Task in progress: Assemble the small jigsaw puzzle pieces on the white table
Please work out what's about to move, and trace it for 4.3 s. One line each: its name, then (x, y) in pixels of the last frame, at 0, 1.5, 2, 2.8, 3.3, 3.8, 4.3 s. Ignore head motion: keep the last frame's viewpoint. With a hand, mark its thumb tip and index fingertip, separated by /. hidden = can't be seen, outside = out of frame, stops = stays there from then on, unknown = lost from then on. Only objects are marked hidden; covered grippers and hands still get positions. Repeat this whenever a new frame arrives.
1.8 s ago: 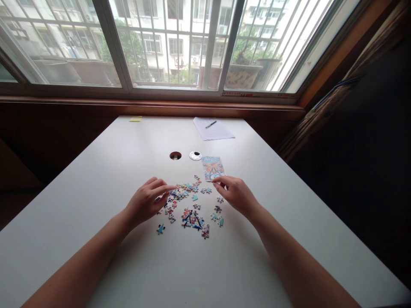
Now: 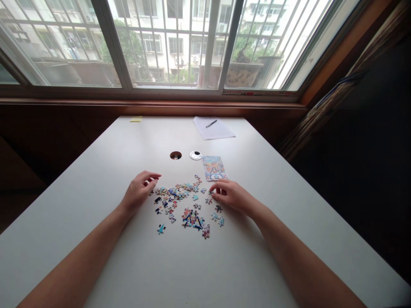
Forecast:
left hand: (157, 180)/(162, 177) (163, 188)/(168, 185) (163, 188)/(168, 185) (163, 188)/(168, 186) (163, 188)/(168, 186) (163, 189)/(169, 186) (172, 203)/(182, 196)
right hand: (214, 195)/(211, 194) (211, 189)/(199, 180) (209, 189)/(204, 188) (212, 193)/(209, 192) (209, 196)/(206, 193) (210, 196)/(207, 194) (202, 197)/(193, 190)

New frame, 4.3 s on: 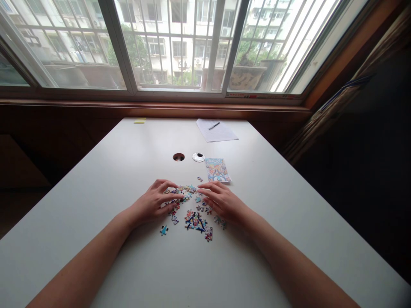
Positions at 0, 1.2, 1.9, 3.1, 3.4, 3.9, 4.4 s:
small pale blue puzzle piece: hidden (180, 195) (163, 183) hidden hidden hidden hidden
left hand: (175, 204)/(185, 198) (180, 199)/(183, 200) (163, 185)/(163, 186) (182, 206)/(187, 203) stops
right hand: (205, 199)/(196, 192) (200, 209)/(192, 200) (206, 204)/(198, 199) stops

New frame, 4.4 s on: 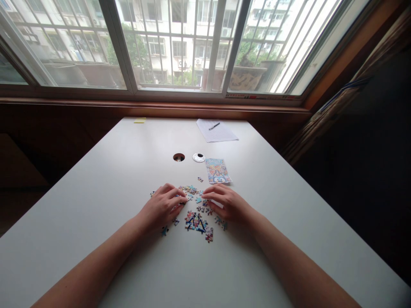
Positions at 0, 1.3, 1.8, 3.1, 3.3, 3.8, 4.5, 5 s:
small multicolored puzzle piece: hidden (183, 196) (162, 180) (158, 187) stops
left hand: (182, 206)/(189, 202) (180, 199)/(185, 197) (162, 181)/(162, 179) (154, 182)/(155, 182) (155, 187)/(155, 185) (160, 205)/(165, 202) (163, 204)/(165, 205) (168, 206)/(173, 202)

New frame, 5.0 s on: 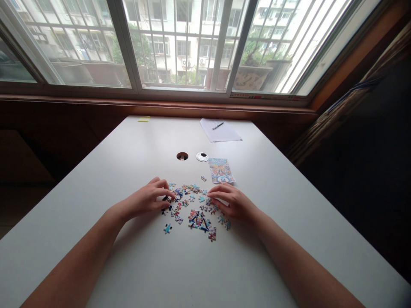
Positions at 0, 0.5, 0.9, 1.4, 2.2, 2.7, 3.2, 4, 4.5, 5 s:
left hand: (171, 204)/(177, 200) (163, 197)/(172, 191) (159, 181)/(163, 181) (155, 175)/(160, 175) (157, 176)/(161, 175) (161, 183)/(163, 181) (157, 178)/(160, 178) (168, 193)/(175, 191) (183, 222)/(199, 218) (182, 223)/(196, 221)
right hand: (214, 201)/(207, 198) (214, 201)/(207, 198) (213, 201)/(206, 200) (195, 228)/(189, 227) (207, 205)/(200, 201) (225, 186)/(218, 184) (225, 188)/(219, 187) (231, 218)/(244, 219) (230, 221)/(240, 220) (232, 217)/(237, 217)

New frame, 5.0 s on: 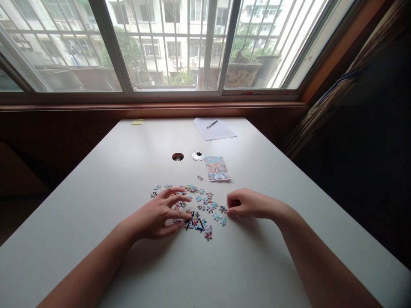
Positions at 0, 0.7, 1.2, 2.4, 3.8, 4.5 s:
left hand: (179, 224)/(193, 221) (163, 184)/(169, 181) (163, 185)/(169, 182) (172, 195)/(180, 188) (171, 195)/(178, 189) (170, 194)/(176, 190)
right hand: (229, 213)/(235, 213) (226, 211)/(220, 208) (226, 210)/(222, 207) (226, 209)/(221, 206) (195, 192)/(196, 192) (199, 187)/(196, 186)

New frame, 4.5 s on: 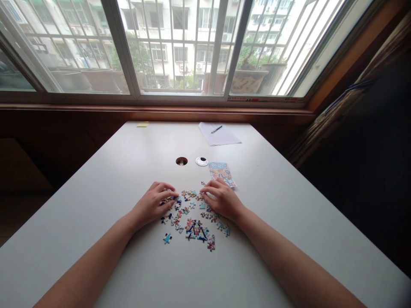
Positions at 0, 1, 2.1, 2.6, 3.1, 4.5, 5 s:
right hand: (203, 194)/(200, 193) (197, 203)/(199, 201) (199, 209)/(198, 205) stops

